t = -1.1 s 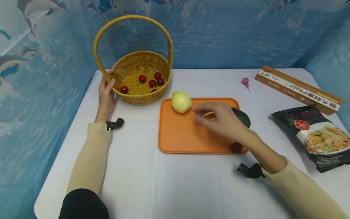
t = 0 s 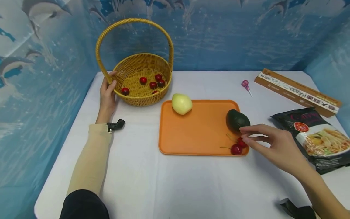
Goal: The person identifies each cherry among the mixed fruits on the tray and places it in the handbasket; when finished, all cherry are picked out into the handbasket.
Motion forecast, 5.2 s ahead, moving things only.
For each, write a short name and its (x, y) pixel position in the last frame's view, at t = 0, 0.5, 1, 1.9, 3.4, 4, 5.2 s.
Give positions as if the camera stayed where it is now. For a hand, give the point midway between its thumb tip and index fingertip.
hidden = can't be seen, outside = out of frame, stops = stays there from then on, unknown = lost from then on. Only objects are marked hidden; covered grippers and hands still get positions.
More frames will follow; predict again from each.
bright red cherry: (241, 142) (240, 143) (229, 146) (212, 131) (151, 80) (140, 90) (140, 90)
dark red cherry: (236, 150) (234, 149) (221, 149) (217, 149) stops
right hand: (248, 137) (250, 145) (234, 146) (217, 133) (156, 78) (167, 83) (204, 123)

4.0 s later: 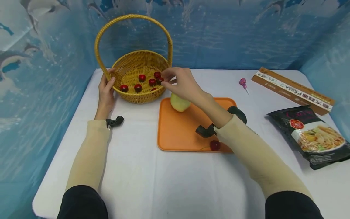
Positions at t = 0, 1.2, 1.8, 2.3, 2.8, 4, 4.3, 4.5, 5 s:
dark red cherry: (215, 145) (215, 145) (215, 145) (214, 147) (211, 146) (161, 82) (153, 75) (149, 76) (141, 77)
right hand: (166, 80) (203, 120) (217, 137) (216, 146) (214, 147) (165, 82) (156, 75) (152, 76) (147, 74)

